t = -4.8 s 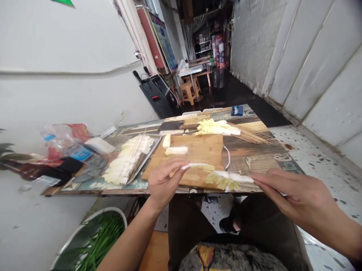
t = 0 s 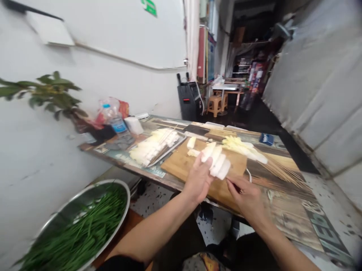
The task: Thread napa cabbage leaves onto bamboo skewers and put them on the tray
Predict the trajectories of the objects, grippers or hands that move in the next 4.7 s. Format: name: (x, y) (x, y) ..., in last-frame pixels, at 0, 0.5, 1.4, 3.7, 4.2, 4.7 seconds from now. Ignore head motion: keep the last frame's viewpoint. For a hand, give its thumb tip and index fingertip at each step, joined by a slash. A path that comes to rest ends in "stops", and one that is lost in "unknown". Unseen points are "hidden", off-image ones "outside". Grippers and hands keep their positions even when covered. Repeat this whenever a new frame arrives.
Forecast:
skewer of cabbage leaves: (217, 160) (211, 151) (141, 131) (143, 149) stops
napa cabbage leaf: (208, 151) (196, 142) (120, 134) hidden hidden hidden
left hand: (214, 156)/(211, 149) (196, 153)/(195, 144) (138, 138)/(132, 133) (250, 148)/(246, 148) (245, 143)/(241, 142) (241, 121)/(242, 118)
right hand: (228, 181)/(221, 179) (207, 174)/(202, 174) (156, 126)/(159, 130) (277, 170)/(281, 169) (276, 169)/(280, 167) (276, 167)/(280, 165)

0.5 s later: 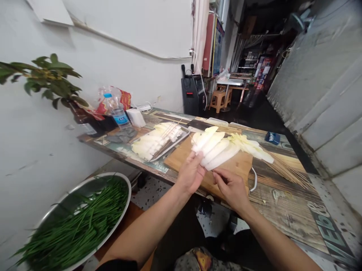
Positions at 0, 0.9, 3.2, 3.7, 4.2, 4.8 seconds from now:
skewer of cabbage leaves: (216, 149) (144, 125) (145, 144) stops
napa cabbage leaf: (204, 139) (123, 127) hidden hidden hidden hidden
napa cabbage leaf: hidden hidden hidden hidden (247, 122) (228, 164)
left hand: (204, 151)/(203, 141) (142, 132)/(135, 127) (256, 148)/(252, 147) (251, 142)/(247, 140) (249, 119)/(251, 116) (230, 178)/(235, 166)
right hand: (214, 173)/(209, 173) (160, 120)/(163, 124) (283, 171)/(287, 170) (282, 170)/(286, 168) (282, 169)/(286, 167) (274, 168)/(271, 167)

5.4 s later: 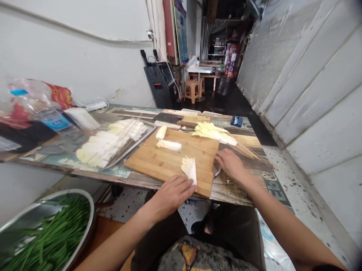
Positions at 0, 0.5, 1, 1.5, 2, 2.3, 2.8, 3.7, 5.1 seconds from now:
bamboo skewer: hidden (219, 157) (214, 209) (220, 200) (220, 200) (221, 200) (222, 206) (223, 213) (223, 217)
napa cabbage leaf: (189, 170) (178, 187) (189, 213) (193, 210) (196, 209) (196, 209) (199, 210) (199, 214) (218, 235)
left hand: (187, 193)/(198, 189) (181, 162)/(180, 158) (196, 196)/(194, 193) (201, 190)/(198, 190) (202, 190)/(199, 189) (205, 194)/(202, 192) (209, 196)/(206, 199) (208, 203)/(211, 216) (213, 218)/(220, 219)
right hand: (218, 157)/(217, 157) (222, 165)/(214, 158) (242, 221)/(220, 205) (240, 214)/(225, 199) (241, 213)/(225, 199) (243, 213)/(227, 200) (245, 223)/(228, 206) (244, 225)/(228, 212) (232, 213)/(221, 207)

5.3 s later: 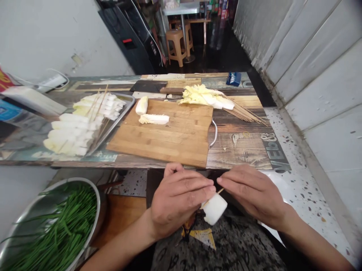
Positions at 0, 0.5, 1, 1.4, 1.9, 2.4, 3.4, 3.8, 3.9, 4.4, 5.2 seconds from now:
bamboo skewer: (219, 192) (200, 207) (255, 157) (263, 151) (255, 151) (229, 155) (226, 157) (226, 157) (226, 157) (227, 156) (231, 167)
napa cabbage leaf: (214, 209) (222, 211) (247, 166) (260, 157) (250, 160) (223, 171) (223, 172) (222, 174) (223, 174) (224, 177) (235, 188)
napa cabbage leaf: hidden hidden hidden hidden (214, 120) (187, 153) (190, 156) (190, 156) (190, 157) (192, 158) (197, 176)
left hand: (208, 197)/(217, 195) (224, 214)/(240, 204) (210, 99)/(218, 100) (217, 104)/(217, 100) (219, 104)/(212, 103) (196, 147)/(194, 138) (201, 145)/(200, 146) (201, 146)/(200, 147) (201, 147)/(201, 148) (204, 147)/(205, 148) (209, 164)/(209, 167)
right hand: (230, 189)/(218, 183) (241, 201)/(227, 200) (277, 177)/(268, 164) (285, 172)/(274, 159) (278, 172)/(271, 161) (253, 173)/(240, 165) (252, 174)/(241, 167) (252, 174)/(241, 167) (253, 174)/(240, 167) (252, 171)/(240, 167) (265, 183)/(247, 172)

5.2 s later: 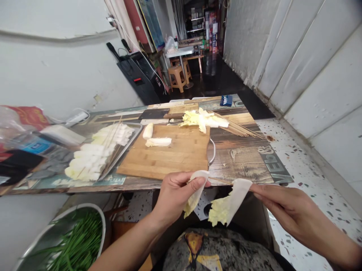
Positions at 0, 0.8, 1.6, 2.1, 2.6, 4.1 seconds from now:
bamboo skewer: (226, 181) (223, 183) (239, 165) (199, 156) (204, 161) (203, 161)
napa cabbage leaf: (232, 202) (223, 198) (232, 169) (201, 148) stops
napa cabbage leaf: (196, 192) (206, 193) (220, 158) (195, 145) stops
left hand: (205, 179)/(206, 183) (212, 185)/(215, 184) (190, 172)/(191, 157) (183, 168)/(192, 156) (203, 165)/(199, 150) (201, 153)/(197, 141)
right hand: (260, 195)/(240, 185) (246, 192)/(225, 184) (256, 172)/(243, 164) (209, 161)/(203, 156) (220, 169)/(211, 164) (217, 169)/(209, 162)

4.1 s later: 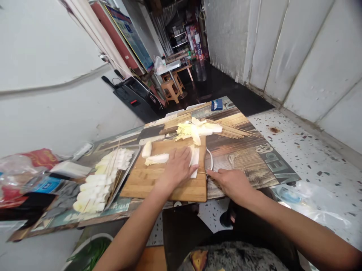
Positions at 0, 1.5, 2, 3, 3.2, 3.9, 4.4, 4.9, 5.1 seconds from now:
bamboo skewer: (202, 172) (206, 183) (203, 184) (206, 187) (206, 187) (203, 186) (194, 157) (197, 167) (197, 168)
napa cabbage leaf: (195, 161) (212, 198) (211, 198) (217, 202) (218, 203) (221, 193) (198, 152) (201, 158) (201, 158)
napa cabbage leaf: (190, 157) (198, 200) (196, 198) (202, 204) (203, 204) (205, 192) (189, 153) (193, 159) (194, 159)
napa cabbage leaf: hidden (173, 193) (175, 195) (174, 202) (175, 204) (175, 191) (179, 153) (185, 159) (185, 160)
left hand: (197, 165)/(193, 153) (174, 181)/(175, 176) (173, 185)/(175, 179) (175, 191)/(175, 185) (178, 193)/(177, 188) (174, 186)/(176, 183) (168, 165)/(173, 156) (190, 187)/(185, 170) (191, 189)/(186, 171)
right hand: (217, 179)/(208, 172) (239, 195)/(223, 190) (239, 197)/(223, 193) (245, 200)/(230, 196) (246, 198)/(230, 194) (239, 189)/(221, 186) (215, 155)/(206, 155) (218, 165)/(208, 165) (219, 165)/(209, 165)

